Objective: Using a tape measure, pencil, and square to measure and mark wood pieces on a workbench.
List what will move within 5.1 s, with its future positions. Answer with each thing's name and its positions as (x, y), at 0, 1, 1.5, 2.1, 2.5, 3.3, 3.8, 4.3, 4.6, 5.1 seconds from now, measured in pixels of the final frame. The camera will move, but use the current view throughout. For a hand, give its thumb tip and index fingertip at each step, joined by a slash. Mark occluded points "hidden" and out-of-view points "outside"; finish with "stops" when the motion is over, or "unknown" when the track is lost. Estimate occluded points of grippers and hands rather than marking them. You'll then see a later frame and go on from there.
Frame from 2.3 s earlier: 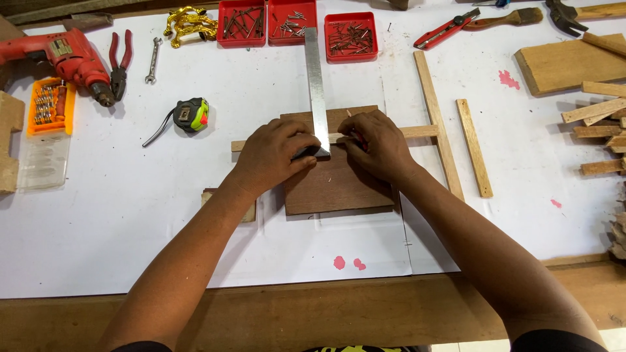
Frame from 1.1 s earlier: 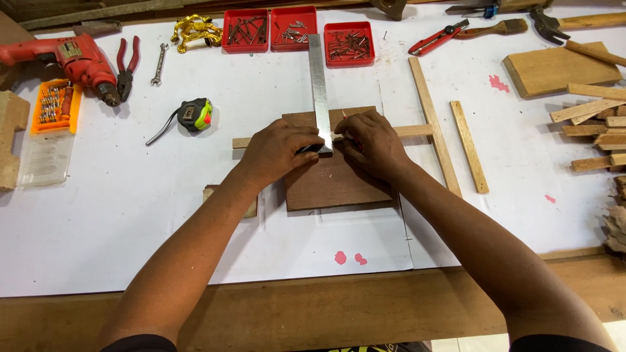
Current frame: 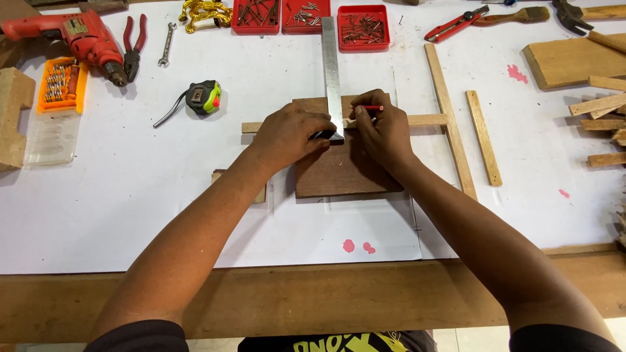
steel try square: (334, 92) (333, 92) (333, 92) (332, 94) (332, 93) (334, 97) (338, 94) (361, 94) (342, 94) (319, 104)
long pale wood strip: (345, 124) (345, 125) (345, 124) (344, 126) (344, 125) (347, 128) (352, 126) (392, 123) (388, 123) (393, 127)
left hand: (328, 145)/(332, 130) (328, 147)/(331, 129) (327, 149)/(332, 131) (326, 150)/(331, 134) (328, 149)/(331, 131) (322, 152)/(321, 131) (327, 147)/(322, 130) (349, 149)/(345, 135) (330, 149)/(326, 132) (309, 160)/(308, 142)
right hand: (358, 106)/(357, 104) (348, 115)/(355, 113) (349, 115)/(355, 114) (348, 116)/(354, 116) (351, 114)/(355, 116) (351, 127)/(353, 111) (353, 133)/(352, 121) (389, 132)/(393, 120) (373, 129)/(377, 111) (346, 136)/(348, 116)

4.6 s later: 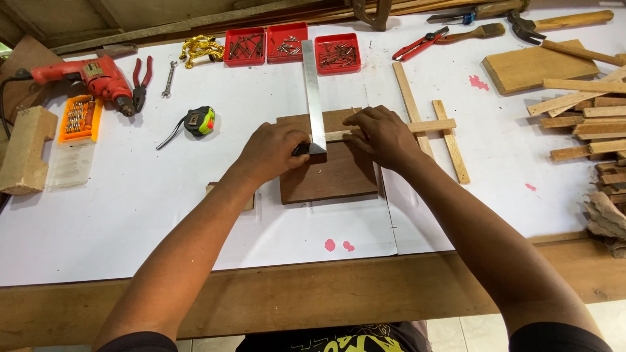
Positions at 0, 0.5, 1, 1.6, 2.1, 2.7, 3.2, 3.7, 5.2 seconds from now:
steel try square: (315, 110) (293, 121) (300, 119) (299, 116) (299, 115) (300, 116) (300, 116) (299, 116) (295, 117)
red pencil: hidden hidden (327, 128) (328, 131) (327, 129) (332, 121) (332, 131) (332, 147) (285, 166)
long pale wood strip: (358, 133) (363, 136) (364, 138) (366, 139) (366, 139) (369, 140) (370, 139) (368, 138) (363, 135)
left hand: (308, 159)/(303, 144) (290, 170)/(288, 154) (304, 171)/(306, 149) (302, 166)/(304, 147) (302, 167)/(305, 147) (304, 167)/(306, 149) (304, 166)/(306, 149) (304, 165)/(306, 147) (270, 172)/(265, 163)
right hand: (344, 139)/(348, 123) (322, 147)/(323, 130) (319, 149)/(321, 140) (318, 149)/(319, 138) (320, 149)/(320, 138) (320, 128)/(324, 128) (317, 139)/(319, 135) (320, 154)/(319, 149) (280, 178)/(285, 168)

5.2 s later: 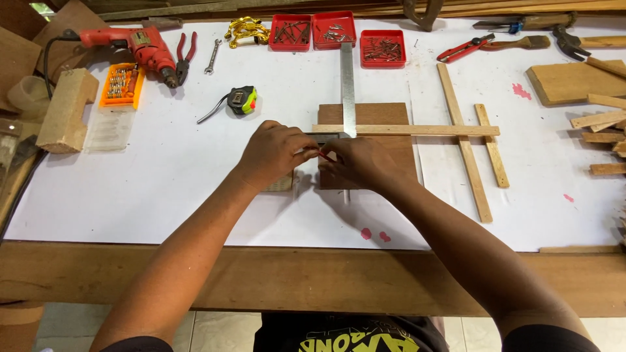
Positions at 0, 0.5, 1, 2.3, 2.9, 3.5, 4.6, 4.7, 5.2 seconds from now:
steel try square: (349, 106) (349, 106) (348, 106) (367, 85) (362, 86) (285, 93) (136, 181) (146, 166) (146, 166)
red pencil: (324, 154) (288, 160) hidden (293, 162) stops
left hand: (318, 156)/(312, 147) (282, 160)/(279, 157) (327, 157)/(326, 136) (314, 98)/(329, 97) (325, 98)/(323, 84) (259, 113)/(246, 90) (129, 176)/(103, 154) (160, 159)/(138, 136) (327, 136)/(325, 117)
right hand: (322, 164)/(328, 155) (293, 169)/(304, 164) (345, 152)/(344, 140) (374, 95)/(382, 77) (372, 100)/(370, 79) (304, 105)/(294, 86) (178, 179)/(165, 167) (198, 169)/(182, 156) (356, 135)/(354, 120)

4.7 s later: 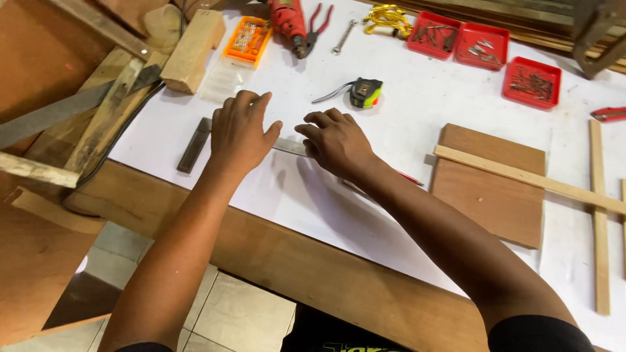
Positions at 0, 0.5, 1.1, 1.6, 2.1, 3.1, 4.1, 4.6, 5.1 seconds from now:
long pale wood strip: (536, 180) (522, 173) (499, 162) (495, 140) (490, 103) (508, 106) stops
long pale wood strip: (599, 210) (599, 210) (599, 210) (599, 210) (599, 210) (599, 210) (604, 201) outside (516, 148)
left hand: (278, 124)/(268, 95) (455, 158)/(459, 137) (445, 150)/(439, 139) (432, 125)/(430, 116) (428, 88)/(427, 81) (500, 134)/(503, 116) (583, 168)/(610, 149) (561, 125)/(572, 115) (446, 131)/(452, 119)
right hand: (309, 147)/(298, 128) (487, 169)/(491, 151) (526, 176)/(526, 162) (526, 153)/(525, 143) (518, 117)/(515, 105) (569, 157)/(582, 142) (589, 179)/outside (612, 164)/(619, 155) (521, 160)/(522, 144)

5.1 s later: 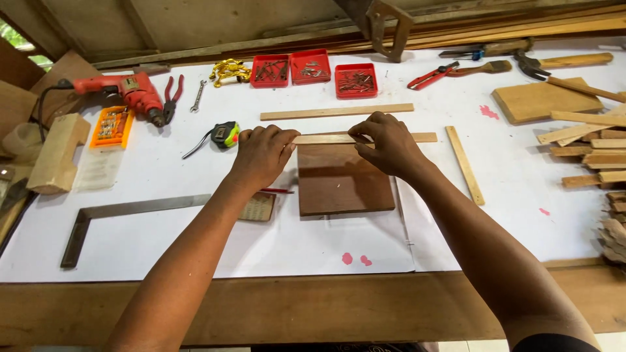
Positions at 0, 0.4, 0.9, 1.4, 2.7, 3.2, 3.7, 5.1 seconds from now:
long pale wood strip: (344, 139) (326, 151) (330, 152) (327, 156) stops
black and green tape measure: (225, 135) (225, 135) (225, 135) (225, 135) (225, 135) (236, 129) (244, 125) (335, 144)
left hand: (293, 146)/(295, 134) (284, 159)/(280, 150) (274, 161)/(271, 146) (246, 190)/(243, 176) (258, 167)/(255, 156) (247, 140)/(235, 112) (255, 133)/(249, 113) (358, 147)/(345, 147)
right hand: (358, 146)/(354, 134) (342, 157)/(344, 146) (336, 160)/(331, 148) (270, 187)/(270, 176) (269, 184)/(270, 174) (250, 129)/(245, 116) (258, 125)/(261, 115) (406, 146)/(408, 150)

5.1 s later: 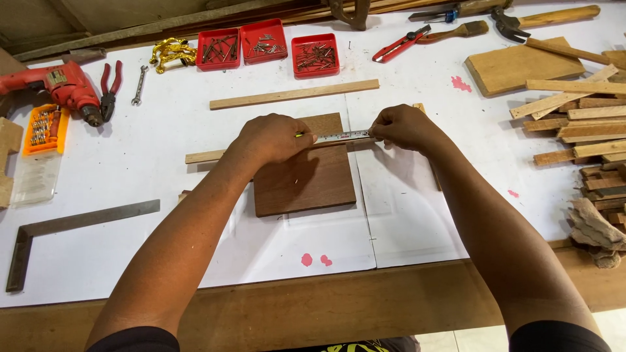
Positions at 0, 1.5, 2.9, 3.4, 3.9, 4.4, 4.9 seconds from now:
black and green tape measure: (293, 136) (233, 153) (172, 175) (172, 177) (169, 169) (160, 188) (162, 188)
left hand: (316, 139)/(305, 138) (248, 165)/(244, 152) (187, 168)/(190, 167) (187, 167)/(191, 168) (199, 177)/(189, 167) (236, 171)/(245, 162) (239, 172)/(244, 157)
right hand: (373, 131)/(376, 135) (335, 152)/(339, 142) (283, 166)/(287, 157) (287, 163)/(288, 155) (284, 161)/(285, 156) (282, 161)/(283, 157) (282, 162)/(280, 152)

